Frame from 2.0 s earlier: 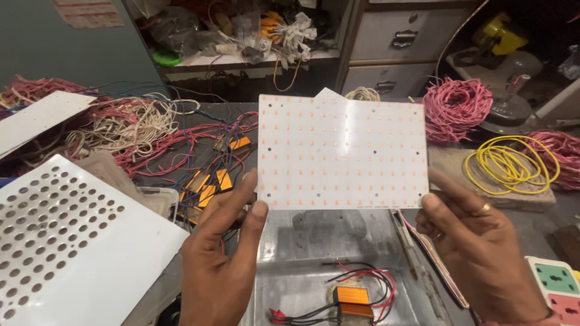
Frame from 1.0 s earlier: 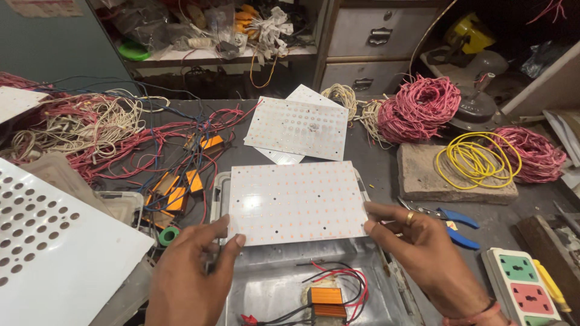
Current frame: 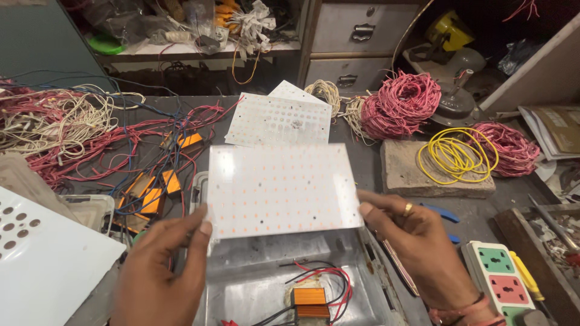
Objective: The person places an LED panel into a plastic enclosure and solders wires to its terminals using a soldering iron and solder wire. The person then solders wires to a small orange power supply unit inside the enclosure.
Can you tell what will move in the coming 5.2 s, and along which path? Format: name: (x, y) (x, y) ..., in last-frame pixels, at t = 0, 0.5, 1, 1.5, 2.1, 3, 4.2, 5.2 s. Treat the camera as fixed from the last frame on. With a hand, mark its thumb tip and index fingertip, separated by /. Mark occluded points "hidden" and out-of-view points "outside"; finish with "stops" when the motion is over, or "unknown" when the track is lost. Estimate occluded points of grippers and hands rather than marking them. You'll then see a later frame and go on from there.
white LED panel with orange diodes: (282, 189) (274, 220) (271, 225) (273, 222) (274, 219) (271, 216) (272, 200) (404, 104)
left hand: (206, 230)/(204, 207) (207, 254)/(199, 239) (203, 256)/(196, 248) (211, 252)/(203, 237) (209, 255)/(203, 238) (204, 244)/(199, 233) (190, 240)/(191, 226) (97, 221)/(97, 204)
right hand: (369, 217)/(360, 201) (348, 236)/(345, 228) (345, 236)/(339, 222) (344, 233)/(341, 220) (338, 234)/(340, 220) (338, 232)/(339, 222) (354, 219)/(346, 206) (433, 176)/(422, 166)

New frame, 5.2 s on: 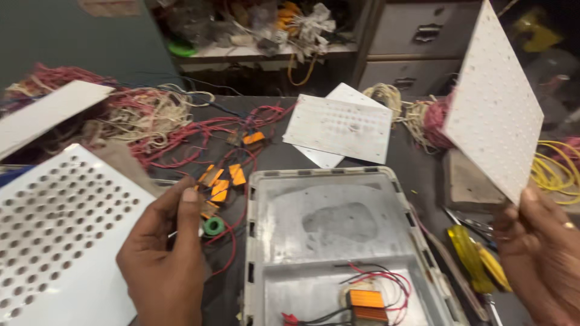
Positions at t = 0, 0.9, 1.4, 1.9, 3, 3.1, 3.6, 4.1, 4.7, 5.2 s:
white LED panel with orange diodes: (497, 109) (459, 137) (344, 198) (321, 220) (328, 218) (331, 219) stops
left hand: (193, 196)/(191, 181) (243, 242)/(243, 220) (245, 226)/(246, 218) (255, 232)/(255, 219) (268, 235)/(267, 220) (270, 234)/(269, 219) (275, 234)/(275, 214) (279, 235)/(276, 211) (281, 237)/(282, 212) (293, 264)/(283, 220)
right hand: (524, 191)/(510, 178) (509, 209)/(492, 194) (435, 226)/(429, 212) (403, 232)/(404, 225) (399, 233)/(404, 221) stops

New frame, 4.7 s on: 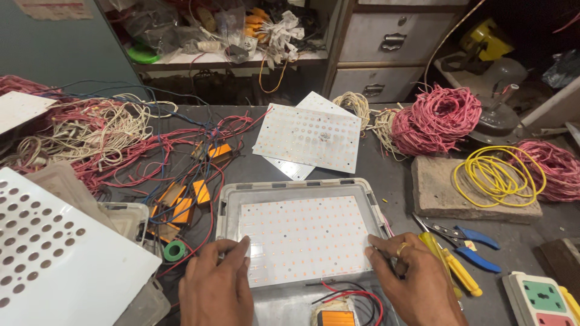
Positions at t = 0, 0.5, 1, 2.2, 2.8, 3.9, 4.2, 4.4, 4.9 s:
white LED panel with orange diodes: (304, 238) (304, 237) (305, 237) (303, 238) (303, 238) (290, 244) (290, 245) (293, 242) (308, 219)
left hand: (248, 265)/(248, 237) (263, 294)/(251, 244) (260, 292)/(251, 245) (267, 283)/(250, 244) (267, 284)/(248, 247) (225, 280)/(235, 255) (211, 276)/(231, 259) (211, 276)/(228, 254) (237, 259)/(234, 238)
right hand: (367, 253)/(373, 237) (369, 253)/(374, 237) (367, 255)/(372, 239) (370, 255)/(373, 237) (371, 257)/(371, 236) (359, 269)/(362, 245) (361, 290)/(358, 252) (366, 286)/(361, 251) (403, 240)/(397, 225)

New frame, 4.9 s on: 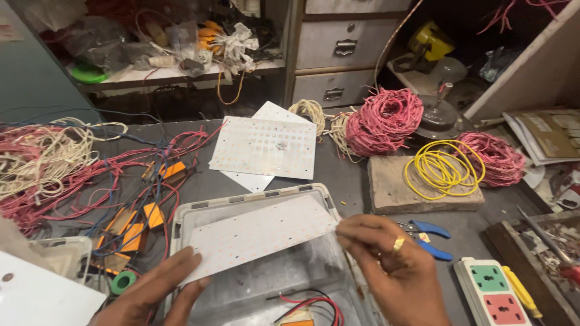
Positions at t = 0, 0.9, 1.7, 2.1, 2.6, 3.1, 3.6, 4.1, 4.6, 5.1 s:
white LED panel with orange diodes: (261, 235) (260, 255) stops
left hand: (193, 284)/(189, 262) (209, 312)/(212, 281) (212, 315)/(212, 288) (211, 313)/(213, 288) (210, 312)/(214, 287) (208, 311)/(215, 286) (205, 312)/(214, 286) (203, 312)/(211, 290) (206, 312)/(214, 286) (210, 315)/(214, 287)
right hand: (350, 248)/(342, 234) (339, 287)/(333, 268) (340, 283)/(331, 268) (340, 285)/(334, 271) (340, 283)/(334, 270) (339, 283)/(334, 271) (339, 283)/(334, 269) (346, 281)/(337, 267) (341, 282)/(334, 267) (339, 282)/(332, 267)

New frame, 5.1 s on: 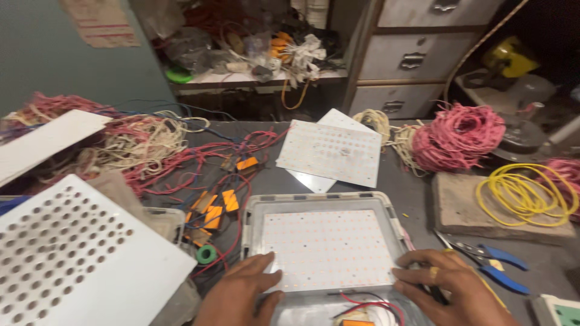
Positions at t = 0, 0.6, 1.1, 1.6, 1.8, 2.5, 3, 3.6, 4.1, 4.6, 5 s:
left hand: (274, 298)/(277, 274) (279, 300)/(279, 272) (282, 302)/(279, 272) (285, 303)/(279, 272) (285, 303)/(277, 272) (313, 286)/(299, 289) (341, 283)/(328, 291) (261, 294)/(260, 290) (179, 227)/(177, 243) (208, 267)/(209, 249) (213, 262)/(201, 252)
right hand: (401, 291)/(394, 275) (405, 290)/(398, 275) (404, 291)/(398, 275) (404, 293)/(398, 276) (404, 292)/(397, 272) (395, 306)/(400, 309) (437, 294)/(433, 298) (512, 233)/(500, 245) (533, 233)/(525, 241) (483, 231)/(484, 243) (486, 244)/(483, 243)

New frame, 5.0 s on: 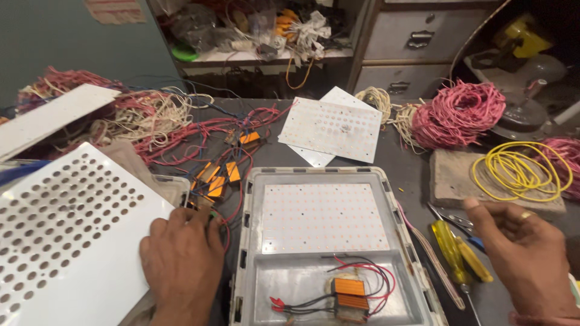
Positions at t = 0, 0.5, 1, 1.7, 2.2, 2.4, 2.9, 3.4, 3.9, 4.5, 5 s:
green spool of solder wire: (211, 220) (213, 222) (211, 205) (341, 250) (327, 246) (318, 243) (319, 241) (314, 241) (314, 239) (319, 237) (323, 242)
red-handled soldering iron: outside outside outside outside outside outside outside outside (540, 235) (523, 238) (515, 236)
left hand: (215, 224)/(204, 215) (222, 229)/(211, 216) (221, 215)/(205, 202) (353, 264)/(350, 240) (350, 244)/(349, 243) (346, 239)/(344, 237) (346, 238)/(342, 231) (340, 237)/(334, 227) (337, 237)/(332, 226) (339, 234)/(334, 228) (340, 238)/(334, 231)
right hand: (475, 211)/(473, 211) (402, 232)/(401, 224) (400, 232)/(398, 225) (374, 236)/(362, 231) (374, 237)/(369, 232) (431, 206)/(430, 207) outside outside (529, 234)/(528, 230) (522, 232)/(521, 235) (513, 236)/(514, 235)

